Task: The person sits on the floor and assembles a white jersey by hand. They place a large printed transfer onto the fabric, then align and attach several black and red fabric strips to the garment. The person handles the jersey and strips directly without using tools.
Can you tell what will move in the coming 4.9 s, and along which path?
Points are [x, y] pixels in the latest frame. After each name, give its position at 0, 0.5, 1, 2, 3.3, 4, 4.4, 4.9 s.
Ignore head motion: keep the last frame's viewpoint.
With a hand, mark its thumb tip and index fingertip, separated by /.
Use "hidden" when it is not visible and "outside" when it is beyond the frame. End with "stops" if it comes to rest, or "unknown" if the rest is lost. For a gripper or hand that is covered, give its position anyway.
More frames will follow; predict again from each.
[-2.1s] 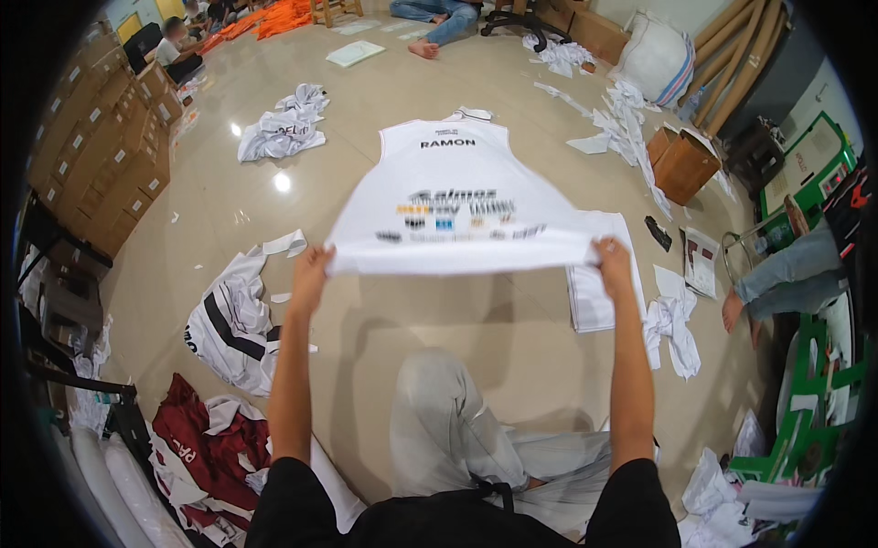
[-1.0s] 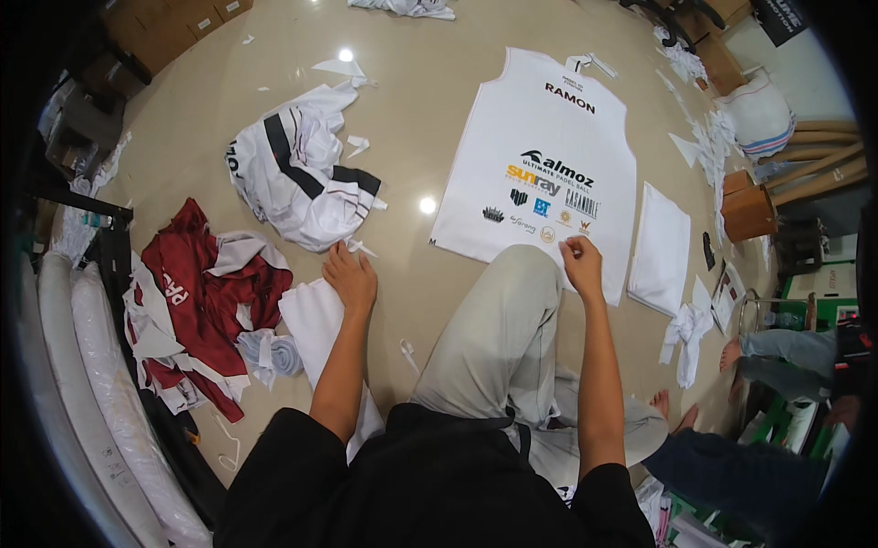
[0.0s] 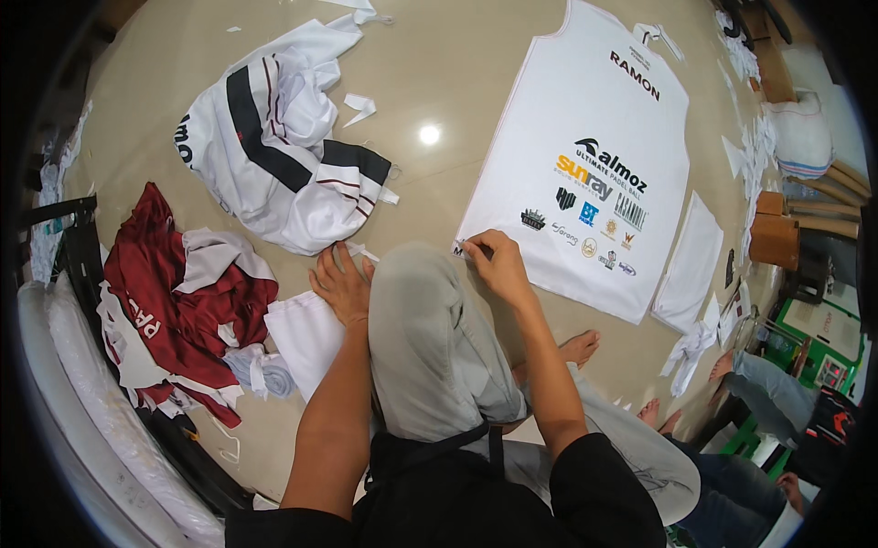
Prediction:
right hand: [471, 243]/[474, 241] [468, 250]/[473, 248] [492, 240]/[496, 234] [485, 242]/[496, 234] [472, 243]/[475, 244] [471, 244]/[475, 246] [487, 235]/[492, 231] [493, 233]/[499, 228]

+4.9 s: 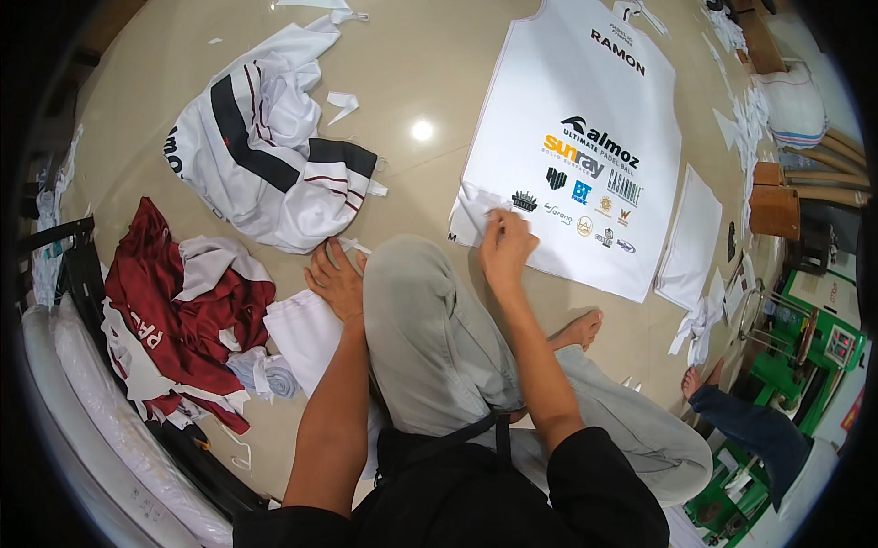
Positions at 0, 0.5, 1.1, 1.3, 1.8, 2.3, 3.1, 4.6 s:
white printed jersey panels: [579, 151] [594, 156] [590, 155] [595, 154] [618, 176] [627, 221] [589, 158] [571, 221]
left hand: [358, 253]/[332, 238] [353, 247]/[327, 233] [429, 183]/[406, 174] [451, 199]/[429, 188] [470, 203]/[461, 199] [498, 110]/[499, 113] [500, 18]/[504, 24] [500, 87]/[493, 89]
right hand: [485, 219]/[490, 214] [503, 212]/[517, 202] [637, 279]/[642, 282] [633, 276]/[637, 280] [656, 290]/[654, 290] [708, 276]/[707, 271] [682, 176]/[680, 171] [675, 233]/[680, 230]

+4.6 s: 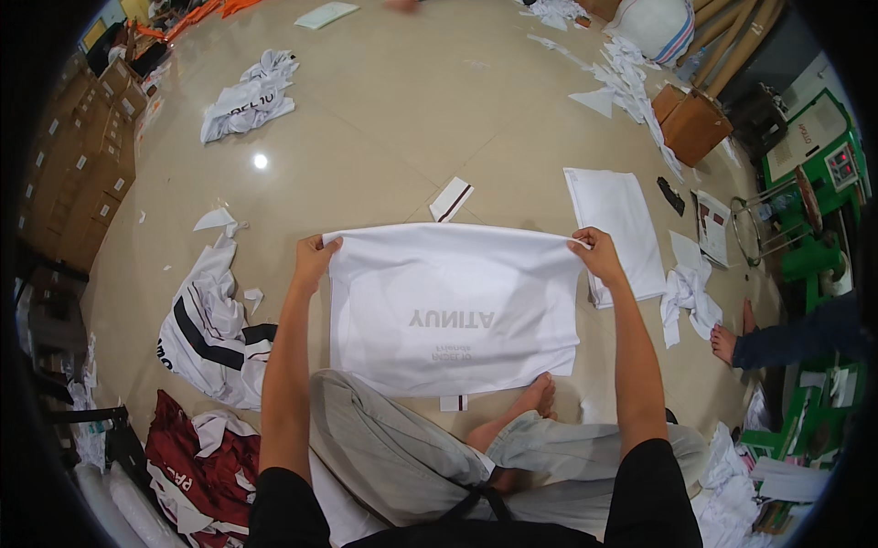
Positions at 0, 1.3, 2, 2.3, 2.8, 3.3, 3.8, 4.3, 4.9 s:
white printed jersey panels: [450, 304] [462, 311] [618, 223] [637, 191] [647, 201] [625, 238] [619, 243] stops
white collar strip with maroon stripe: [451, 200] [451, 200] [451, 200] [451, 200] [451, 200] [451, 200] [451, 200] [443, 213] [314, 307]
left hand: [337, 236]/[337, 239] [463, 305]/[459, 287] [573, 256]/[545, 205] [651, 113]/[636, 102] [608, 264]/[623, 248] [590, 299]/[602, 291] [591, 311]/[600, 303] [476, 266]/[476, 241] [323, 332]/[310, 321]
right hand: [571, 243]/[577, 237] [481, 240]/[464, 236] [756, 215]/[748, 203] [743, 162]/[739, 156] [681, 269]/[686, 253] [659, 305]/[659, 292] [656, 308]/[656, 292] [685, 413]/[683, 402] [669, 461]/[668, 464]

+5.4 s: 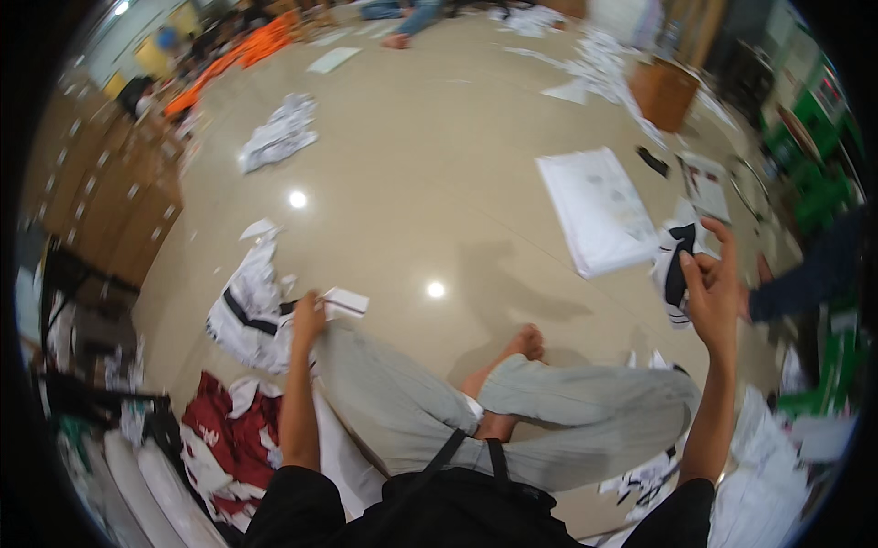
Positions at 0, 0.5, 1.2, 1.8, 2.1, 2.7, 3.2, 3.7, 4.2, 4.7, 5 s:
white sleeve piece with black cuff: [678, 267] [448, 232] [464, 269] [495, 285] [470, 239] [472, 244] [461, 257] [457, 249] stops
white sleeve piece with black cuff: hidden hidden hidden hidden hidden hidden hidden [682, 401] [744, 374] [574, 307] [522, 303]
left hand: [317, 305]/[310, 297] [419, 264]/[406, 243] [421, 276]/[418, 273] [431, 278]/[444, 259] [398, 219]/[405, 204] [418, 302]/[421, 277] [407, 316]/[404, 287] [400, 307]/[398, 285] [542, 293]/[549, 258] [591, 284]/[585, 277] [550, 279]/[533, 284]
right hand: [689, 259]/[695, 228] [470, 225]/[465, 216] [489, 241]/[491, 253] [527, 253]/[524, 243] [544, 203]/[540, 196] [546, 293]/[539, 276] [636, 291]/[636, 281] [675, 419]/[677, 420] [765, 354]/[751, 367] [597, 299]/[602, 278] [543, 307]/[558, 279]

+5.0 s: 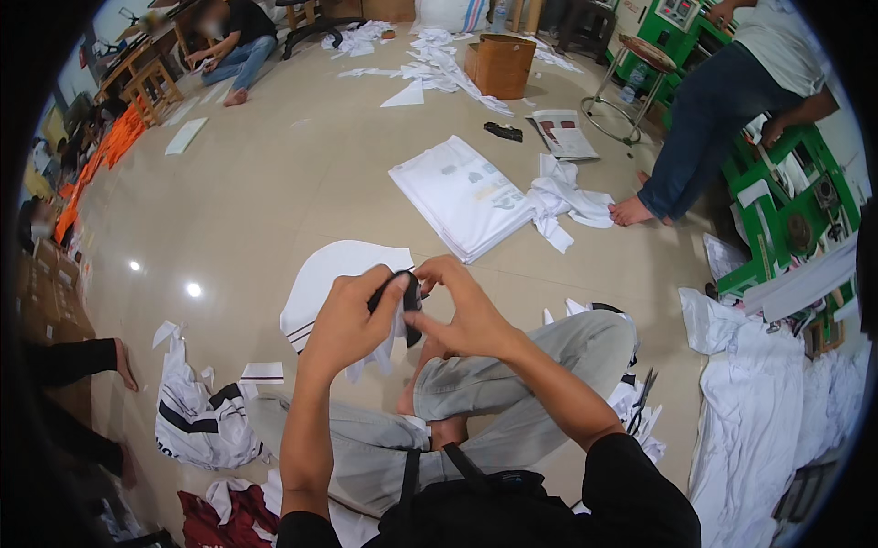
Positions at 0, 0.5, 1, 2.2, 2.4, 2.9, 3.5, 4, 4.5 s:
white sleeve piece with black cuff: [329, 281] [329, 281] [329, 281] [329, 281] [329, 281] [329, 281] hidden hidden [364, 305]
white sleeve piece with black cuff: [394, 315] [384, 338] [370, 312] [349, 288] [353, 290] [358, 295] [365, 302] [367, 304] [372, 306]
left hand: [406, 285]/[396, 295] [332, 338]/[324, 331] [280, 311]/[279, 302] [297, 346]/[301, 343] [300, 348]/[302, 345] [305, 353]/[305, 349] [308, 357]/[307, 353] [310, 362]/[309, 353] [304, 329]/[295, 320]
right hand: [417, 311]/[420, 281] [450, 300]/[421, 284] [416, 243]/[410, 239] [414, 289]/[406, 284] [419, 296]/[414, 294] [424, 306]/[420, 300] [426, 320]/[419, 310] [429, 318]/[428, 312] [428, 275]/[434, 270]

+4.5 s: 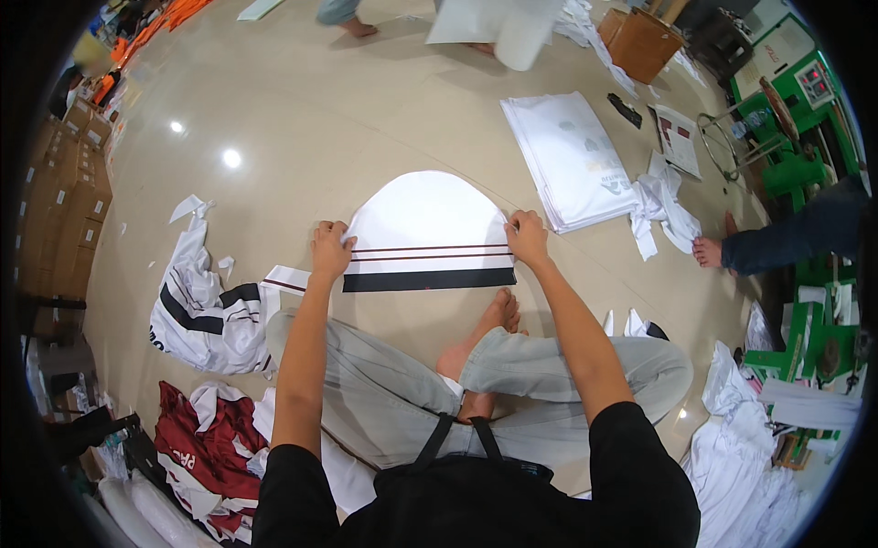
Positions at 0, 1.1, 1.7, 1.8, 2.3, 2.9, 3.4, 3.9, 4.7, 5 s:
white sleeve piece with black cuff: [428, 236] [426, 240] [391, 234] [389, 230] [384, 226] [404, 227] stops
white sleeve piece with black cuff: [428, 233] [426, 238] [390, 234] [388, 230] [383, 226] [404, 227] stops
white sleeve piece with grey cuff: hidden hidden [715, 378] [701, 375] [659, 366] [722, 395] [744, 335] [618, 343] [549, 233] [452, 214]
left hand: [352, 242]/[344, 229] [347, 239]/[334, 235] [327, 234]/[312, 228] [325, 231]/[308, 227] [317, 235]/[303, 229] [439, 229]/[435, 211] [724, 319]/[732, 248] [650, 267]/[639, 258] [410, 259]/[405, 255] [335, 188]/[332, 192]
right hand: [508, 227]/[515, 223] [506, 224]/[516, 213] [691, 296]/[694, 288] [711, 352]/[712, 346] [655, 387]/[654, 388] [750, 369]/[744, 369] [770, 280]/[762, 278] [672, 268]/[662, 244] [687, 148]/[673, 146] [581, 146]/[578, 150]

